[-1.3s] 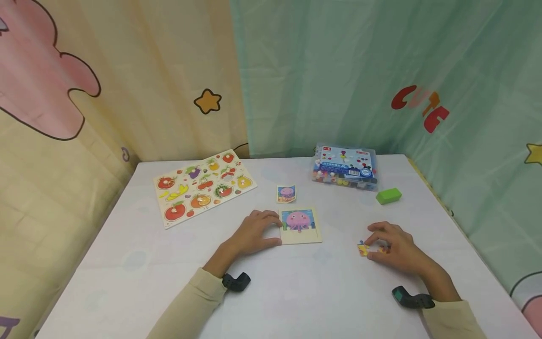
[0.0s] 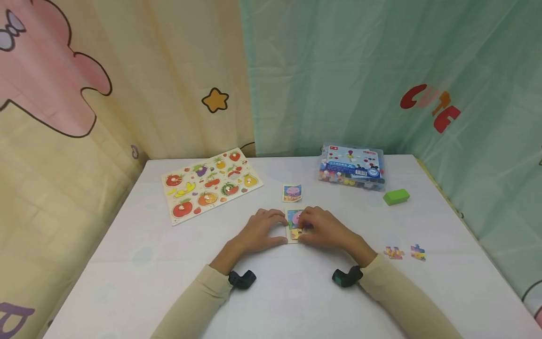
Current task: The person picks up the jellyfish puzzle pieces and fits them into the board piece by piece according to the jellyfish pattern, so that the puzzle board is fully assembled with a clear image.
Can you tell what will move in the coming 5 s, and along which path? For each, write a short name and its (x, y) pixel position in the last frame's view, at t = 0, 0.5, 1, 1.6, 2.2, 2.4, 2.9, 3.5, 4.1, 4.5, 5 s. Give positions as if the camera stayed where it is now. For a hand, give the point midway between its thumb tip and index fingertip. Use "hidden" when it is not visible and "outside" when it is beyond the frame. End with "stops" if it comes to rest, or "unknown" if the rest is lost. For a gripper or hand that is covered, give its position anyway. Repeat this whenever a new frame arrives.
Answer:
orange and pink jigsaw piece: (394, 252) (394, 252) (394, 252) (394, 252) (394, 252) (394, 252) (394, 252) (393, 253) (349, 233) (308, 234) (305, 234)
right hand: (298, 236) (296, 237) (294, 236) (294, 235) (311, 224) (340, 232) (395, 248) (398, 256) (352, 236) (311, 236) (308, 236)

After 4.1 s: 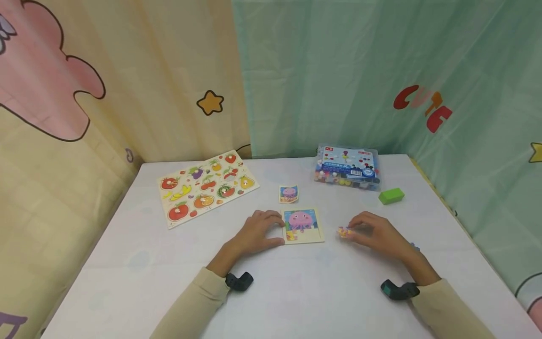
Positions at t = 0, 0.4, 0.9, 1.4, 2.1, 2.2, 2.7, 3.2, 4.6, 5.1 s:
orange and pink jigsaw piece: (346, 233) (304, 234) stops
blue, pink and yellow jigsaw piece: (415, 247) (415, 247) (415, 247) (415, 247) (415, 247) (415, 247) (415, 247) (415, 247) (385, 238) (319, 228)
right hand: (348, 235) (308, 236) (305, 236) (304, 236) (304, 235) (304, 236) (311, 235) (402, 245) (388, 241) (322, 230)

